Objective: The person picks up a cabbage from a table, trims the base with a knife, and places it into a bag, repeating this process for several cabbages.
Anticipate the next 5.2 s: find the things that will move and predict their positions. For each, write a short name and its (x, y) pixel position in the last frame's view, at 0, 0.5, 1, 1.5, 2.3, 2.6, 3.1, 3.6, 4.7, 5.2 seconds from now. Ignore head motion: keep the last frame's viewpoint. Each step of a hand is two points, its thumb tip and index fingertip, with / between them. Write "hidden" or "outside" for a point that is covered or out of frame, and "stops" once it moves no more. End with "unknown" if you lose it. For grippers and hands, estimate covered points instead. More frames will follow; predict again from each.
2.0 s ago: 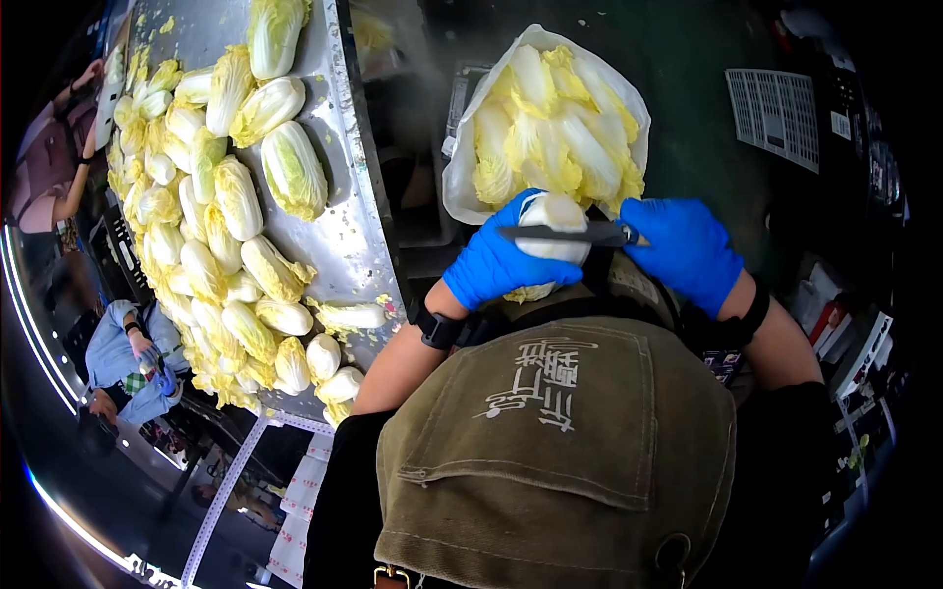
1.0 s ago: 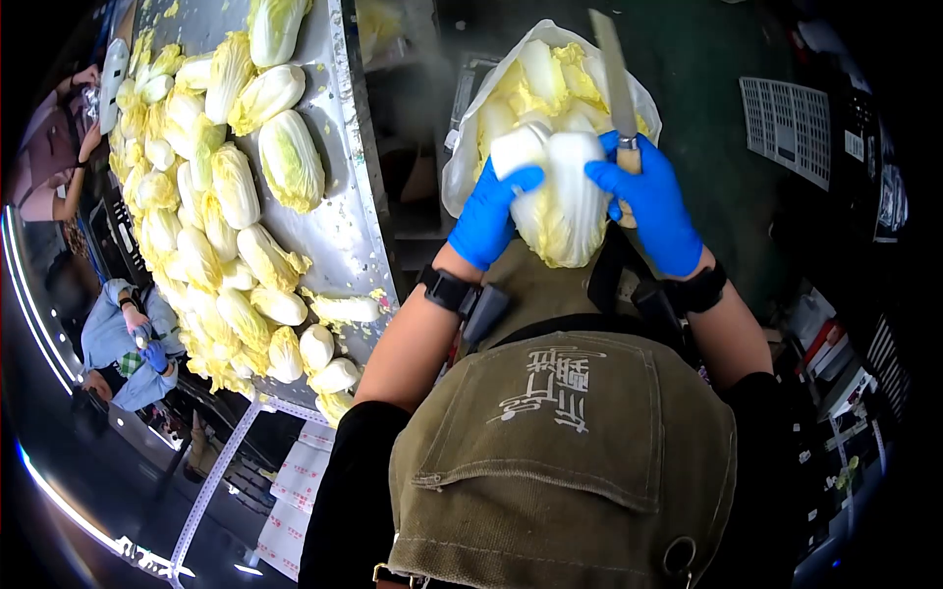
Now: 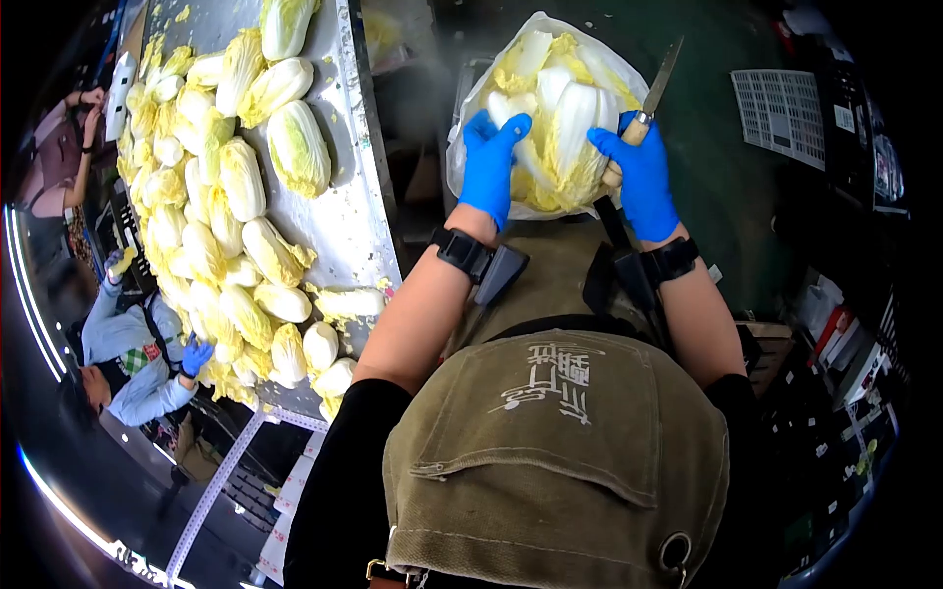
napa cabbage head: (548, 144) (570, 138) (537, 127) (517, 129) (557, 128) (565, 136) (556, 121) (497, 127) (530, 111) (531, 111)
knife with wooden handle: (648, 109) (626, 92) (636, 86) (589, 89) (634, 77) (649, 86) (661, 81) (679, 73) (611, 60) (605, 72)
bunch of outer cabbage leaves: hidden hidden (581, 128) (561, 135) hidden hidden hidden hidden hidden hidden
cabbage leaf: hidden hidden hidden hidden hidden hidden (598, 109) (612, 85) hidden hidden
left hand: (522, 120)/(500, 106) (578, 118)/(553, 104) (543, 119)/(506, 101) (530, 122)/(509, 116) (565, 153)/(554, 86) (593, 163)/(571, 90) (577, 133)/(539, 85) (475, 113)/(468, 105) (535, 122)/(511, 81) (551, 126)/(505, 82)
right hand: (593, 133)/(608, 121) (584, 130)/(600, 117) (589, 108)/(615, 111) (563, 118)/(590, 105) (579, 159)/(591, 106) (579, 171)/(599, 114) (582, 136)/(604, 89) (618, 75)/(645, 84) (550, 127)/(559, 87) (558, 121)/(573, 88)

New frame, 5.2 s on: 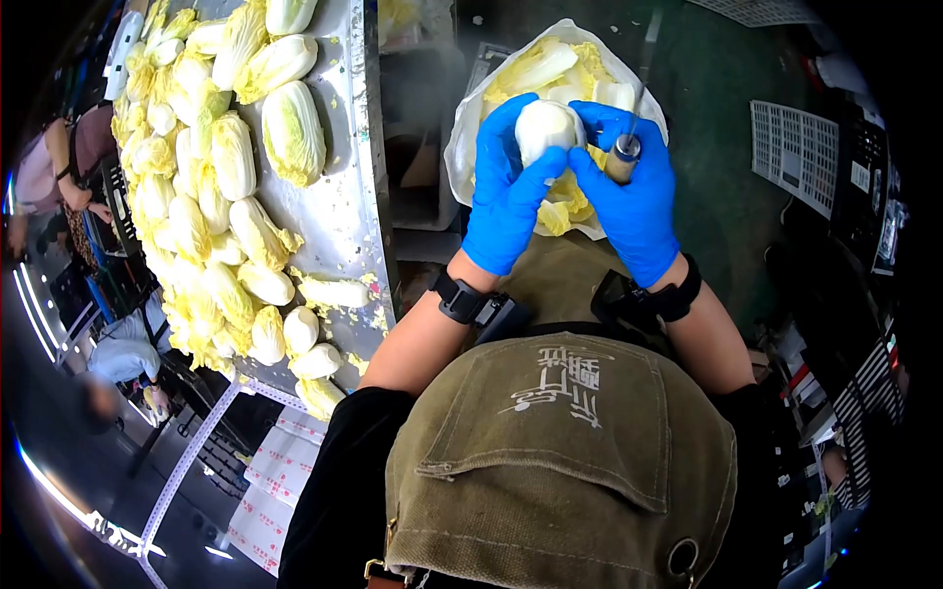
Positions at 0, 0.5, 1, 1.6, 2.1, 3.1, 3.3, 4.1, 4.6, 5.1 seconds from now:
napa cabbage head: (548, 138) (486, 136) (533, 159) (499, 137) (515, 170) (497, 198) (520, 225) (544, 264) (270, 274) (110, 265)
knife with wooden handle: (637, 110) (694, 115) (600, 133) (676, 100) (608, 103) (590, 113) (654, 109) (644, 176) (579, 85) (533, 93)
left hand: (567, 161)/(525, 101) (451, 124)/(456, 105) (540, 177)/(530, 119) (499, 125)/(482, 98) (489, 146)/(504, 112) (497, 180)/(502, 121) (510, 193)/(550, 148) (490, 256)/(507, 153) (177, 278)/(227, 159) (103, 297)/(95, 208)
right hand: (575, 153)/(598, 121) (629, 132)/(649, 125) (545, 186)/(567, 134) (614, 127)/(635, 119) (566, 167)/(582, 135) (585, 165)/(597, 143) (592, 181)/(597, 133) (600, 250)/(547, 177) (545, 137)/(505, 145) (508, 81)/(493, 100)

